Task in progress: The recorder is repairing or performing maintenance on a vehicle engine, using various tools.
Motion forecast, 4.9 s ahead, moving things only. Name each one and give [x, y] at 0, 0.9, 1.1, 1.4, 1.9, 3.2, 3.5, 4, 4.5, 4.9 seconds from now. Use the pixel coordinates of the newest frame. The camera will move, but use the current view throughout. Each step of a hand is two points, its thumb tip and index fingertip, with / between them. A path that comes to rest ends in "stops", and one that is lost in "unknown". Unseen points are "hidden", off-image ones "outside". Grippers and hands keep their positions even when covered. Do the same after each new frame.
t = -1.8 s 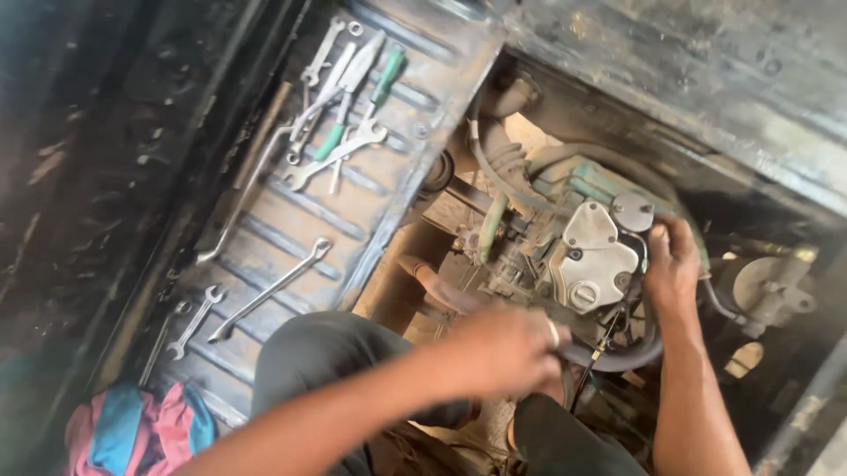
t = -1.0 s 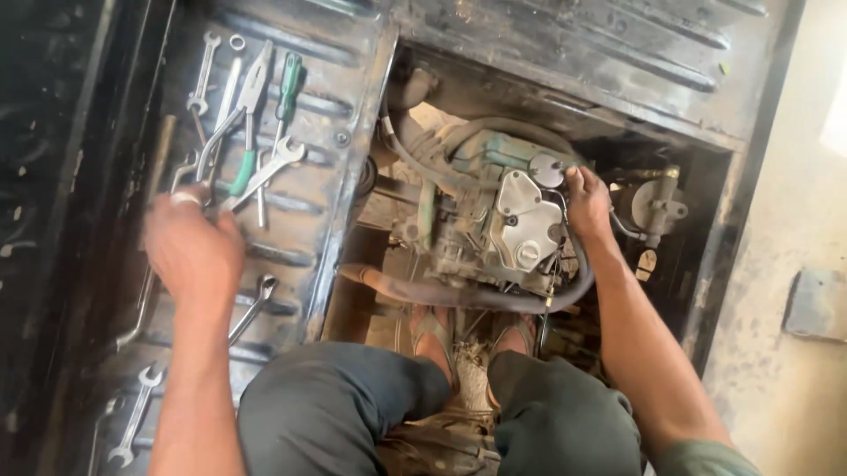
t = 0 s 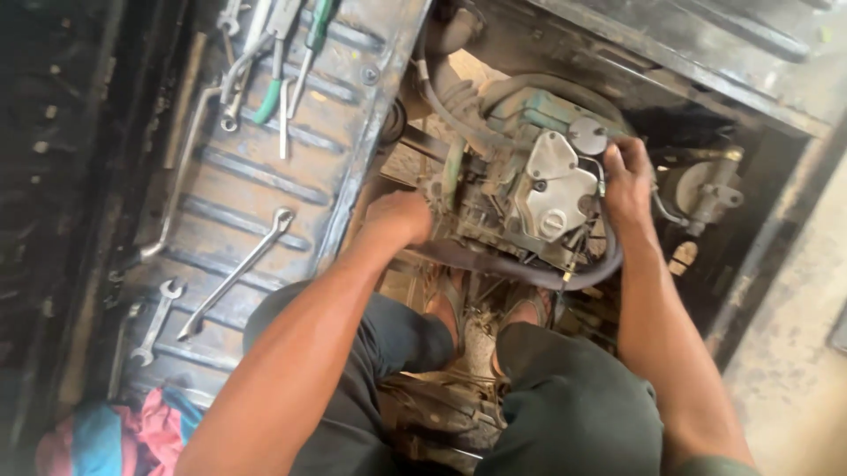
large open-end wrench: [342, 169] [482, 214] [521, 188] [564, 154] [729, 178] [710, 139] [674, 145] [667, 121] [672, 111] [700, 152]
left hand: [414, 225]/[415, 220] [446, 225]/[445, 223] [476, 215]/[474, 211] [500, 207]/[504, 214] [595, 176]/[598, 151] [580, 171]/[584, 148] [583, 167]/[586, 150] [579, 159]/[588, 148] [578, 160]/[590, 147] [578, 166]/[591, 147]
right hand: [614, 142]/[613, 144] [606, 153]/[604, 151] [602, 155]/[600, 157] [598, 167]/[601, 164] [695, 197]/[683, 192] [706, 135]/[700, 134] [665, 150]/[649, 151] [664, 114]/[651, 124] [642, 104]/[636, 118] [682, 118]/[664, 140]

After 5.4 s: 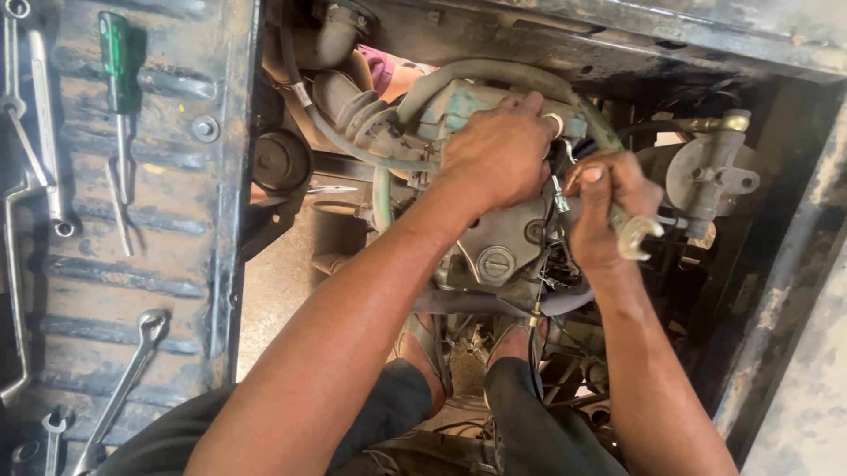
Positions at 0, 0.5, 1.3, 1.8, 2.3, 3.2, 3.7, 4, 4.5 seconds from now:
large open-end wrench: [611, 209] [618, 195] [666, 200] [635, 176] [616, 179] [611, 157] [599, 142] [595, 159] [611, 162]
left hand: [538, 169]/[543, 139] [530, 150]/[546, 134] [531, 168]/[538, 140] [528, 172]/[542, 138] [533, 169]/[541, 136] [518, 159]/[532, 138] [512, 157]/[525, 140] [505, 155]/[520, 132] [508, 155]/[516, 133]
right hand: [584, 167]/[575, 178] [625, 164]/[590, 197] [619, 162]/[606, 166] [606, 139]/[584, 145] [583, 146]/[567, 148] [643, 131]/[626, 175] [639, 114]/[610, 158] [572, 131]/[561, 135] [578, 143]/[562, 137]

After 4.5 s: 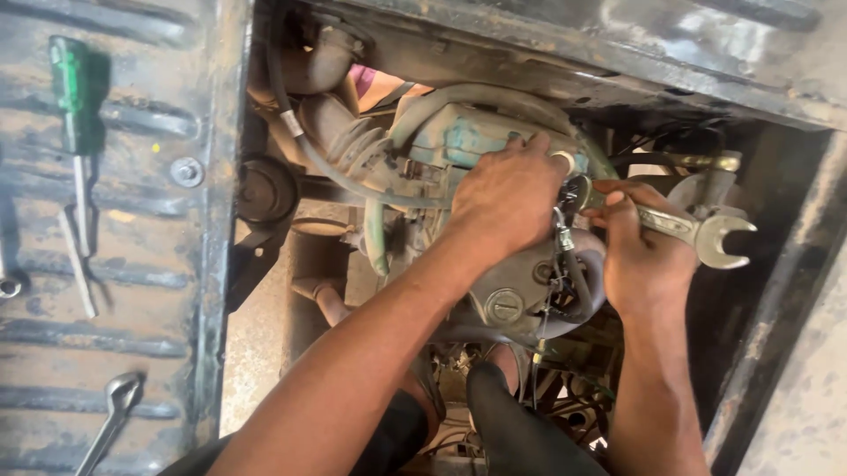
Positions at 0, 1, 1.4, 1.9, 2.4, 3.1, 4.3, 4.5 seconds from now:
large open-end wrench: [655, 219] [626, 204] [629, 207] [587, 206] hidden hidden [654, 222] [651, 223]
long combination wrench: [98, 447] [98, 447] [98, 447] [98, 447] [98, 447] [152, 434] [809, 448] outside
left hand: [545, 202]/[552, 178] [548, 188]/[550, 172] [549, 192]/[554, 172] [559, 219]/[546, 186] [613, 223]/[599, 194] [646, 207]/[629, 185] [627, 240]/[602, 212] [626, 242]/[602, 216]
right hand: [621, 197]/[603, 188] [590, 185]/[578, 180] [594, 188]/[578, 181] [595, 189]/[592, 190] [209, 308]/[192, 270] [202, 442]/[197, 421] [742, 310]/[733, 286] [809, 278]/[756, 275]

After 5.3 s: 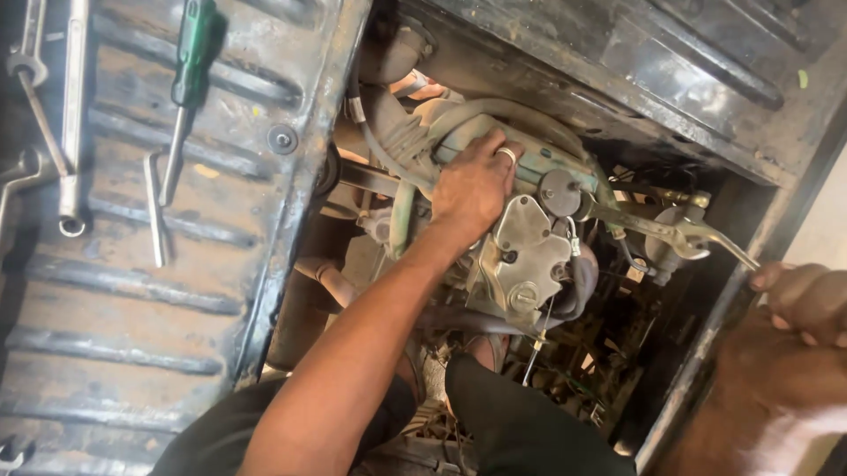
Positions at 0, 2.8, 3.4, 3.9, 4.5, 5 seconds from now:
large open-end wrench: [642, 225] [666, 201] outside outside outside outside
long combination wrench: [787, 291] hidden hidden outside outside outside
pink and blue rag: outside outside outside outside outside [621, 409]
left hand: [514, 170]/[519, 154] [724, 210]/[707, 211] outside outside outside outside

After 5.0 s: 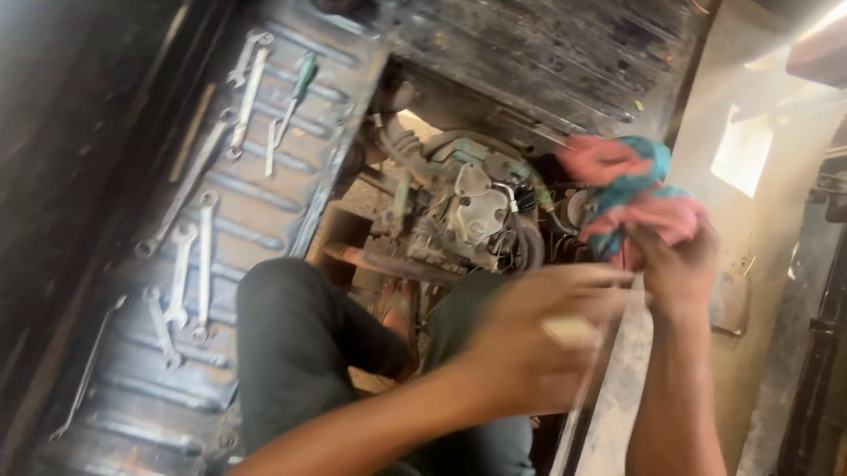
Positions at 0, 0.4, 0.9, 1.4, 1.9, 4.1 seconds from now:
pink and blue rag: [629, 198] [516, 201] [514, 188] [532, 212] [521, 220] [582, 212]
left hand: [601, 343]/[631, 307] [732, 279]/[734, 270] [775, 301]/[773, 299] [795, 321]/[793, 326] [806, 328]/[784, 351] [225, 307]/[254, 315]
right hand: [627, 224]/[615, 227] [517, 202]/[514, 191] [527, 199]/[525, 186] [530, 201]/[534, 188] [526, 210]/[531, 192] [593, 206]/[591, 197]

